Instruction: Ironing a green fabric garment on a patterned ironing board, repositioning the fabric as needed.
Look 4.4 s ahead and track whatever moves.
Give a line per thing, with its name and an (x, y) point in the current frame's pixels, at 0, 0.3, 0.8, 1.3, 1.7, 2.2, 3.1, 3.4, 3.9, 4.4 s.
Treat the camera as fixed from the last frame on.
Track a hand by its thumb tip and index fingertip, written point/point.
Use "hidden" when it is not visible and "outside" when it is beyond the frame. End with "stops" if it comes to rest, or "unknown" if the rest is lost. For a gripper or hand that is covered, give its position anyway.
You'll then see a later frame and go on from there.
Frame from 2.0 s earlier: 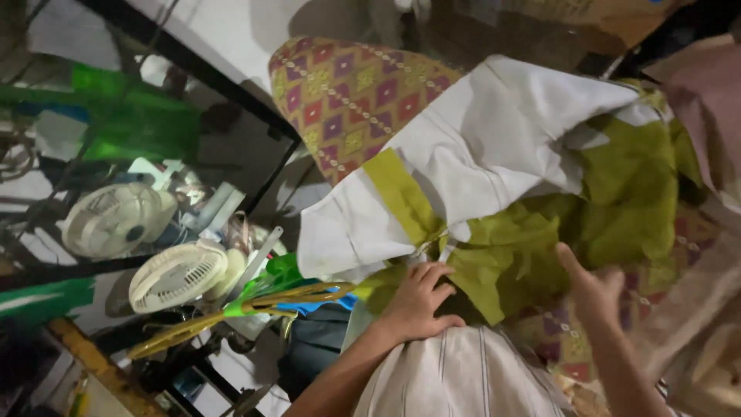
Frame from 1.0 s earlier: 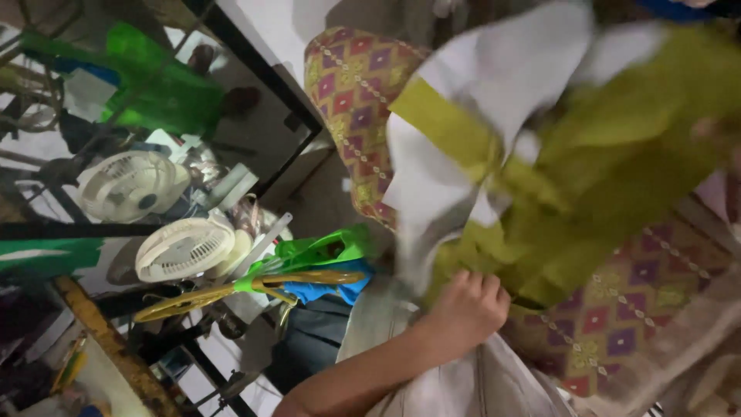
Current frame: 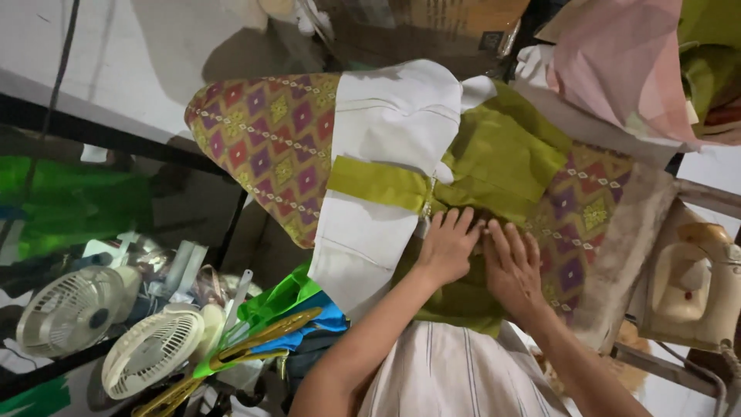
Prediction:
cream clothes iron: (691, 287) (691, 287) (691, 287) (707, 294) (557, 271) (534, 242) (525, 233) (516, 227) (572, 258) (552, 223)
left hand: (465, 245)/(480, 225) (475, 242)/(495, 217) (490, 250)/(504, 218) (494, 244)/(505, 216) (481, 241)/(487, 215) (430, 206)/(429, 194) (427, 207)/(422, 191) (421, 208)/(420, 191) (435, 164)/(438, 166) (428, 134)/(438, 133)
right hand: (489, 252)/(483, 236) (488, 252)/(494, 225) (664, 255)/(667, 261) (704, 261)/(707, 249) (534, 262)/(549, 242) (498, 242)/(511, 217) (490, 233)/(499, 208) (475, 227)/(483, 206) (545, 251)/(560, 226) (522, 208)/(541, 192)

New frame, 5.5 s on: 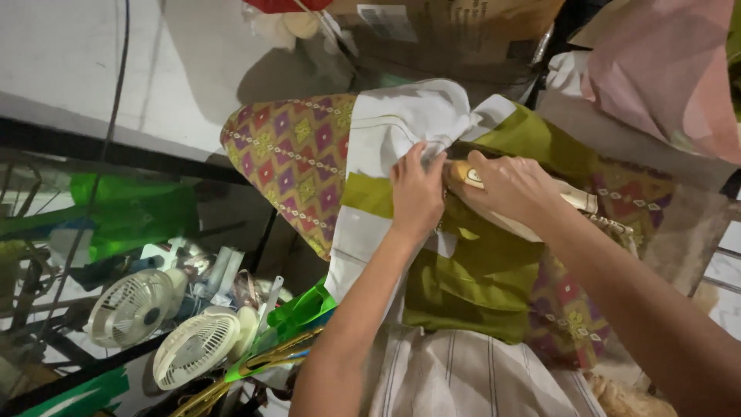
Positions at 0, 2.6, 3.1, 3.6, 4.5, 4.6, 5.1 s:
cream clothes iron: (515, 199) (479, 232) (503, 216) (536, 228) (550, 316) (535, 309) (477, 288)
left hand: (432, 167)/(438, 154) (361, 217)/(350, 199) (363, 217)/(352, 200) (361, 217)/(350, 201) (356, 226)/(352, 219) (353, 226)/(348, 221) (384, 231)/(360, 212)
right hand: (461, 189)/(481, 172) (602, 192)/(567, 151) (497, 212)/(506, 175) (519, 213)/(524, 176) (541, 324)/(528, 279) (518, 321)/(511, 280) (436, 298)/(435, 264)

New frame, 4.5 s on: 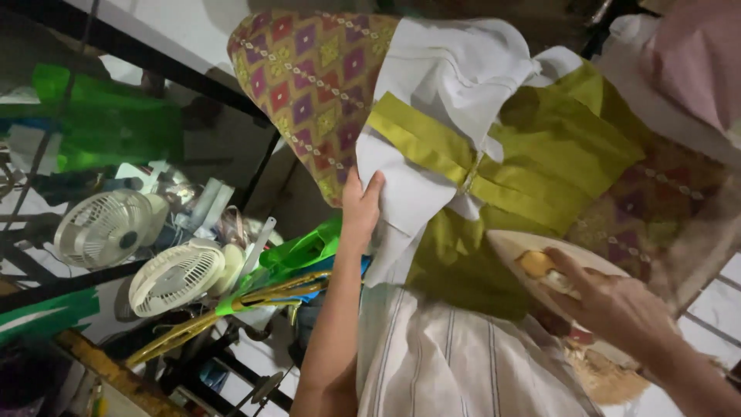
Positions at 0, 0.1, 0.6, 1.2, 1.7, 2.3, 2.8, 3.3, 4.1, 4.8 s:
cream clothes iron: (567, 292) (553, 283) (504, 253) (557, 293) (570, 315) (543, 293) (540, 266) (593, 296) outside outside
left hand: (378, 173)/(371, 166) (376, 172)/(368, 167) (411, 182)/(384, 159) (431, 253)/(435, 241) (423, 259)/(429, 240) (418, 234)/(416, 218) (420, 217)/(419, 215) (505, 160)/(510, 144) (544, 155)/(560, 111) (523, 267)/(535, 257)
right hand: (555, 299)/(550, 253) (533, 293)/(533, 252) (458, 259)/(462, 223) (540, 295)/(515, 278) (545, 325)/(546, 284) (534, 319)/(505, 273) (484, 283)/(482, 241) (526, 303)/(530, 255) outside (613, 211)/(636, 188)

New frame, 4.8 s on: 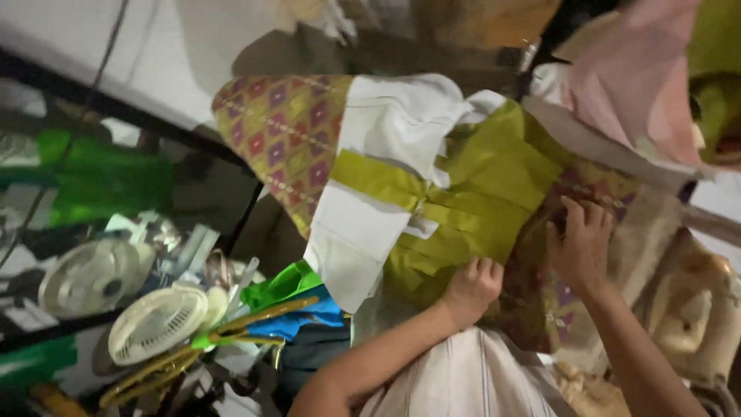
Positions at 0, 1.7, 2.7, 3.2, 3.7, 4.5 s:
green garment with white lining: (431, 197) (464, 148) (418, 176) (331, 117) (429, 167) (430, 178)
left hand: (483, 282)/(491, 271) (726, 136)/outside (297, 268)/(330, 256) (230, 134)/(218, 141) (435, 262)/(442, 264) (456, 221)/(450, 187)
right hand: (552, 223)/(565, 200) (462, 282)/(455, 278) (522, 164)/(483, 182) (450, 95)/(439, 20) (598, 115)/(615, 129) (504, 214)/(524, 210)

